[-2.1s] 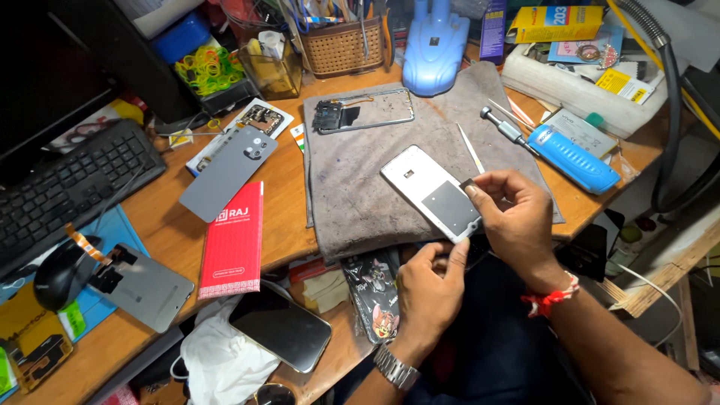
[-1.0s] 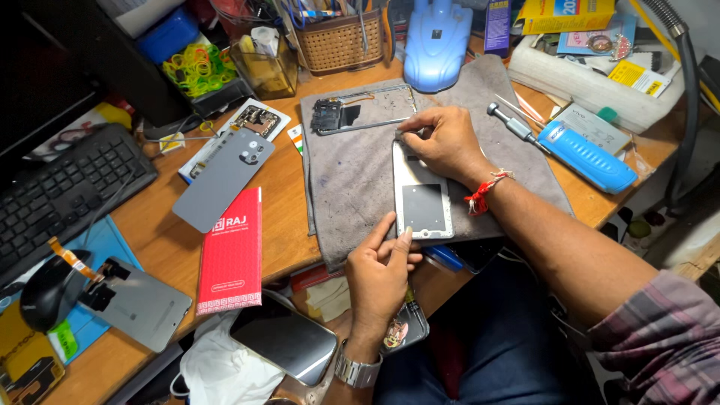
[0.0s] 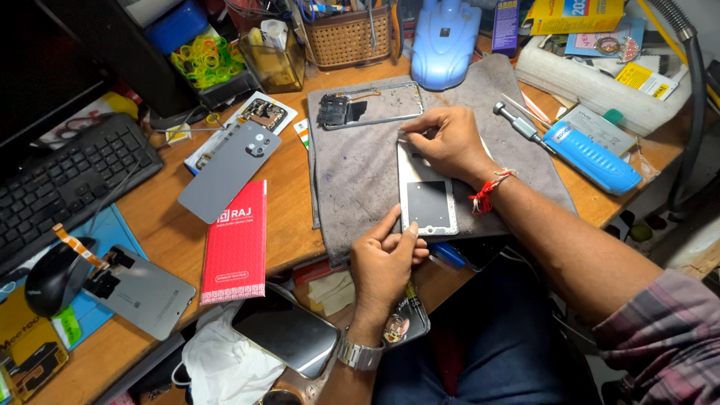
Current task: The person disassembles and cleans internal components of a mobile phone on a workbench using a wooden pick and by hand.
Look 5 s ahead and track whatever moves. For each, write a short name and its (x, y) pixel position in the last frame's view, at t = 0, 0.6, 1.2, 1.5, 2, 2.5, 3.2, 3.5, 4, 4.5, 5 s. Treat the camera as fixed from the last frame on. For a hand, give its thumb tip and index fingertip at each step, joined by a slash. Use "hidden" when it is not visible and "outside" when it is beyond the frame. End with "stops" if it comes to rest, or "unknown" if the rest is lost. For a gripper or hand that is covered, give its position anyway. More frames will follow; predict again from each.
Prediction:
small metal scraper blade: (403, 134) (403, 134) (401, 155) (399, 173) (474, 101) (413, 131) (400, 136) (398, 147) (404, 134) (404, 135) (395, 146)
left hand: (416, 227)/(402, 205) (416, 228)/(404, 206) (414, 228)/(402, 207) (412, 230)/(399, 208) (422, 237)/(388, 209) (425, 230)/(391, 203) (415, 229)/(398, 202) stops
right hand: (408, 134)/(404, 130) (409, 135)/(405, 129) (406, 158)/(399, 150) (406, 177)/(399, 170) (486, 103)/(478, 91) (418, 140)/(419, 133) (404, 140)/(407, 137) (402, 150)/(402, 148) (408, 138)/(412, 135) (407, 138)/(410, 138) (399, 151)/(401, 148)

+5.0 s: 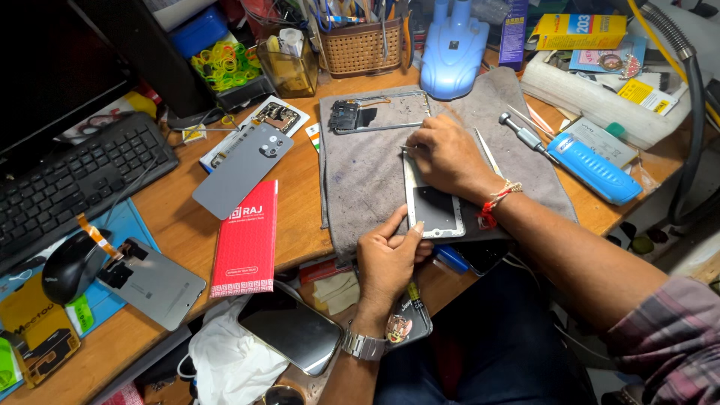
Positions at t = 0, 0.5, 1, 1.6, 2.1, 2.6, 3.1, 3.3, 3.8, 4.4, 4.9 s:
small metal scraper blade: (407, 150) (407, 176) (412, 206) (426, 142) (409, 153) (416, 177) (416, 171) (414, 172) (413, 174) (414, 220) (435, 194)
left hand: (421, 226)/(410, 204) (419, 224)/(407, 204) (422, 226)/(407, 205) (436, 239)/(400, 207) (424, 241)/(407, 215) (429, 241)/(408, 215) (426, 240)/(411, 219) (425, 239)/(412, 218) (421, 241)/(411, 218) (417, 241)/(411, 219) (424, 244)/(411, 224)
right hand: (412, 155)/(413, 152) (414, 180)/(413, 175) (419, 210)/(417, 205) (427, 144)/(432, 137) (414, 157)/(410, 154) (423, 181)/(423, 176) (420, 176)/(419, 174) (418, 178)/(419, 175) (419, 178)/(420, 176) (421, 222)/(421, 219) (443, 200)/(441, 193)

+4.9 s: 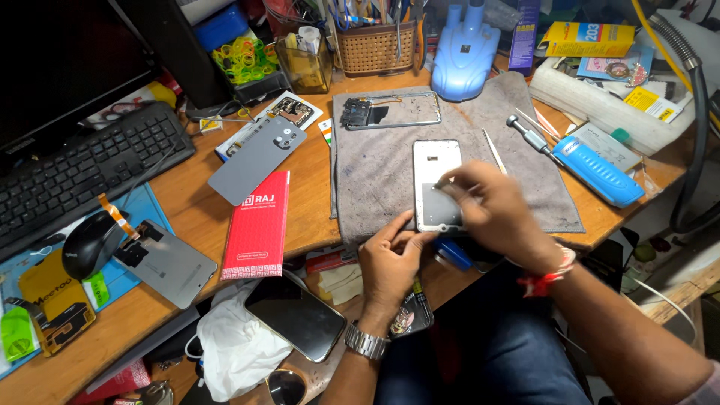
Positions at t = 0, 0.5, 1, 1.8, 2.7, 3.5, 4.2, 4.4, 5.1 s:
silver phone chassis with dark panel: (436, 186) (442, 183) (425, 180) stops
small metal scraper blade: (441, 186) (500, 171) (416, 166) (422, 131) (412, 149) (440, 136) (422, 129) (422, 130) (415, 140)
left hand: (429, 234)/(416, 214) (430, 216)/(413, 214) (444, 232)/(383, 213) (445, 227)/(388, 211) stops
right hand: (449, 191)/(447, 185) (500, 172)/(492, 167) (423, 166)/(421, 158) (423, 133)/(428, 127) (416, 153)/(417, 150) (443, 138)/(447, 130) (424, 133)/(426, 128) (424, 133)/(427, 127) (421, 141)/(421, 141)

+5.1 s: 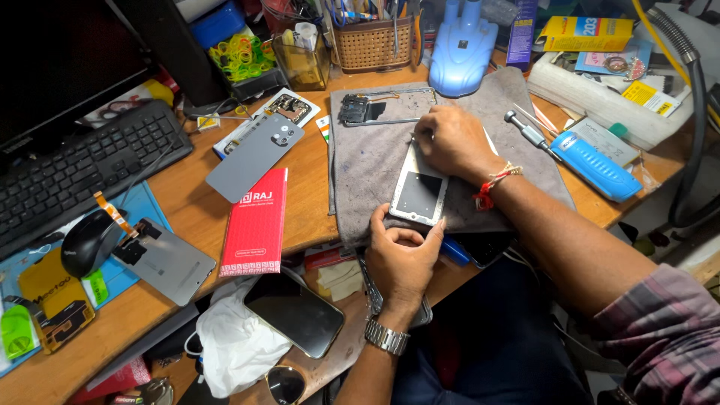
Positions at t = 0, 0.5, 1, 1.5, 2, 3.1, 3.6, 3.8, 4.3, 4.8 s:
small metal scraper blade: (414, 137) (405, 168) (410, 161) (415, 154) (414, 150) (419, 150) (416, 143) (416, 143) (405, 166) (403, 181)
right hand: (421, 138)/(420, 138) (409, 171)/(409, 169) (430, 157)/(421, 140) (421, 154)/(421, 150) (421, 151)/(423, 148) (423, 151)/(427, 149) (423, 144)/(424, 141) (422, 145)/(424, 142) (413, 166)/(414, 168) (412, 185)/(412, 177)

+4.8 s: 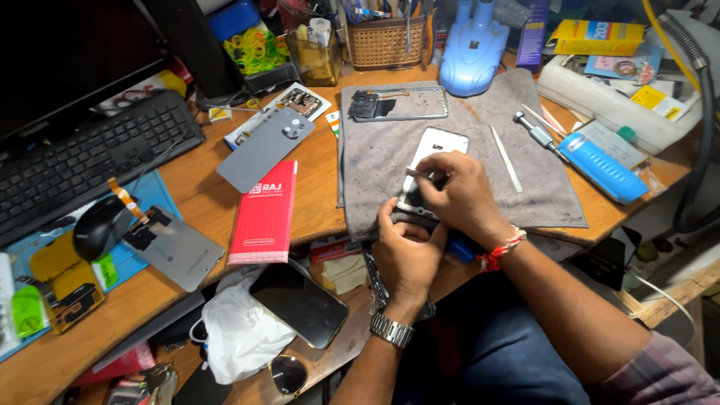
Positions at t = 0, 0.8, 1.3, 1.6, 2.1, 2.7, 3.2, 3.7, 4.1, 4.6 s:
silver phone chassis with dark panel: (431, 174) (430, 169) (430, 171) (448, 170) (461, 172) (461, 170) (458, 171) (455, 171) (461, 175) (467, 175)
small metal scraper blade: (412, 172) (404, 186) (419, 173) (454, 145) (411, 168) (405, 181) (406, 172) (406, 184) (408, 178) (410, 184)
left hand: (448, 223)/(396, 198) (447, 224)/(397, 201) (451, 223)/(393, 199) (458, 211)/(402, 176) (437, 216)/(404, 186) (428, 216)/(417, 199) (433, 216)/(413, 195) (431, 216)/(410, 194) (429, 222)/(406, 208) (430, 222)/(416, 206)
right hand: (420, 176)/(421, 168) (412, 192)/(408, 182) (425, 179)/(420, 172) (459, 153)/(456, 144) (422, 173)/(418, 165) (409, 186)/(407, 177) (415, 176)/(410, 169) (420, 183)/(410, 177) (419, 177)/(413, 171) (424, 183)/(416, 178)

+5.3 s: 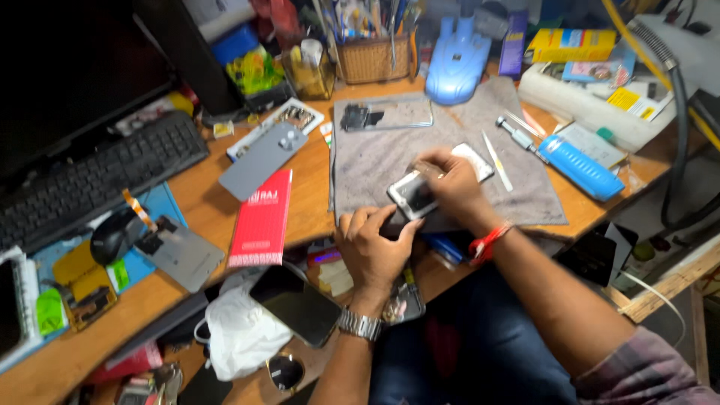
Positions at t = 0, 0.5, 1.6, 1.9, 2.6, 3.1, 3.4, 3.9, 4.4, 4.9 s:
silver phone chassis with dark panel: (440, 181) (445, 182) (446, 180) (444, 180) (443, 181) (442, 182) (443, 183) (443, 183) (443, 183) (455, 184)
small metal scraper blade: hidden hidden (395, 185) (393, 185) (398, 196) (403, 204) (410, 205) (410, 212) (465, 166) (612, 221)
left hand: (417, 224)/(394, 212) (421, 227)/(381, 191) (418, 225)/(387, 193) (416, 226)/(387, 194) (418, 226)/(389, 189) (414, 226)/(389, 190) (416, 227)/(390, 188) (412, 226)/(389, 187) (428, 220)/(389, 178) (462, 179)/(436, 162)
right hand: (418, 167)/(416, 168) (485, 136)/(480, 128) (400, 188)/(400, 181) (399, 188)/(401, 180) (408, 197)/(402, 190) (414, 210)/(410, 203) (421, 207)/(417, 203) (419, 216)/(415, 209) (475, 165)/(470, 161) (613, 229)/(603, 237)

